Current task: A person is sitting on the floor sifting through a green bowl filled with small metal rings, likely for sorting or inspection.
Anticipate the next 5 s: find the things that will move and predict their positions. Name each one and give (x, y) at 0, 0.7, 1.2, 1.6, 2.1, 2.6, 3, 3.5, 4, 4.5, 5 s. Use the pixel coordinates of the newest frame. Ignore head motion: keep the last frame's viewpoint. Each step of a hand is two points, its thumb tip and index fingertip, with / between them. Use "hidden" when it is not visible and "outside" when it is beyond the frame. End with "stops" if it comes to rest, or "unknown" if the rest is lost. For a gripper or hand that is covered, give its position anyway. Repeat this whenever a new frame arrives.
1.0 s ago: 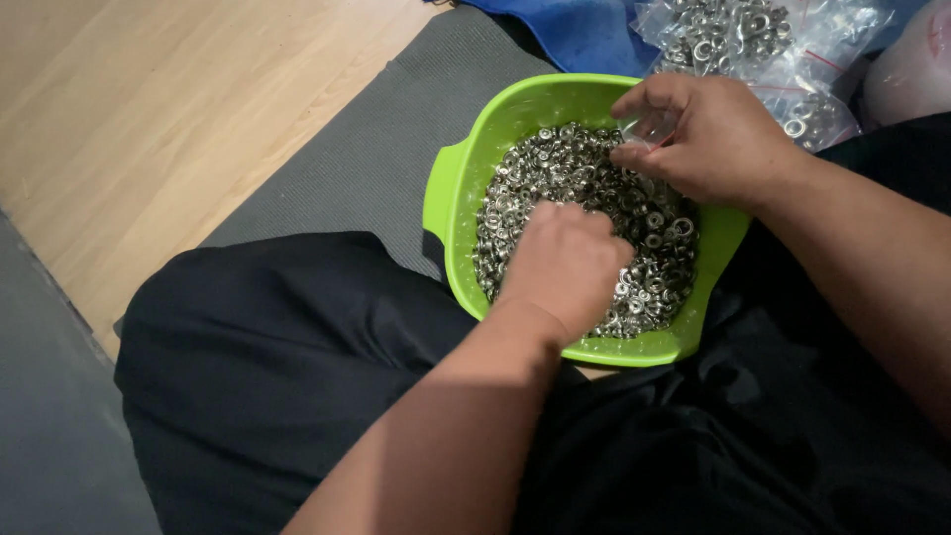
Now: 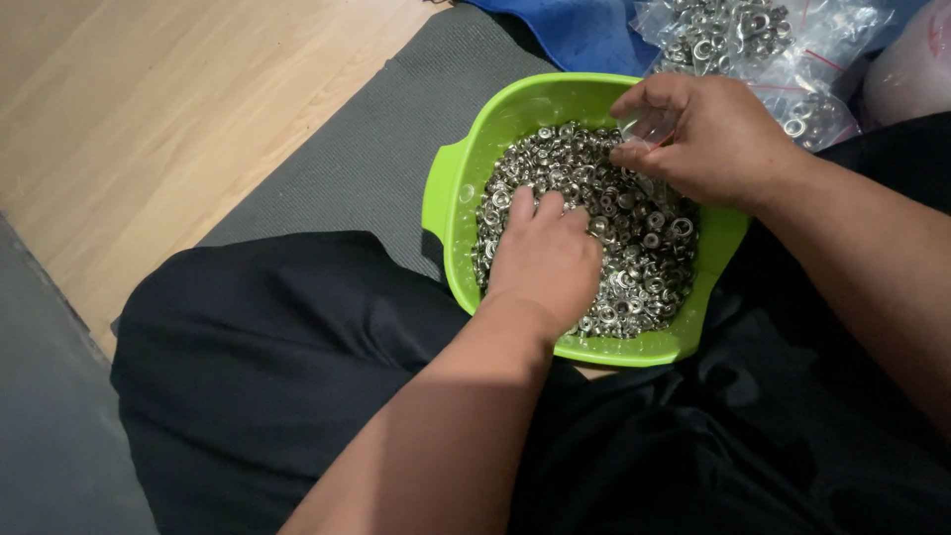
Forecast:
small clear plastic bag: (648, 137) (666, 119) (634, 154) (599, 185) (594, 190) (594, 195) (596, 188) (592, 181) (587, 214) (561, 172) (557, 166)
left hand: (583, 253)/(582, 262) (614, 243)/(620, 239) (584, 212)/(585, 201) (560, 185)/(564, 172) (560, 182)/(553, 179) (570, 184)/(565, 186) (552, 190)/(544, 173) (572, 161)/(571, 157) (581, 205)/(577, 195) (516, 158)/(514, 132) (522, 160)/(530, 146)
right hand: (616, 158)/(616, 118) (631, 125)/(638, 88) (612, 168)/(607, 129) (585, 207)/(576, 169) (563, 209)/(561, 174) (568, 208)/(561, 183) (574, 201)/(573, 172) (575, 214)/(551, 151) (584, 226)/(535, 151) (578, 202)/(602, 196) (574, 212)/(570, 177)

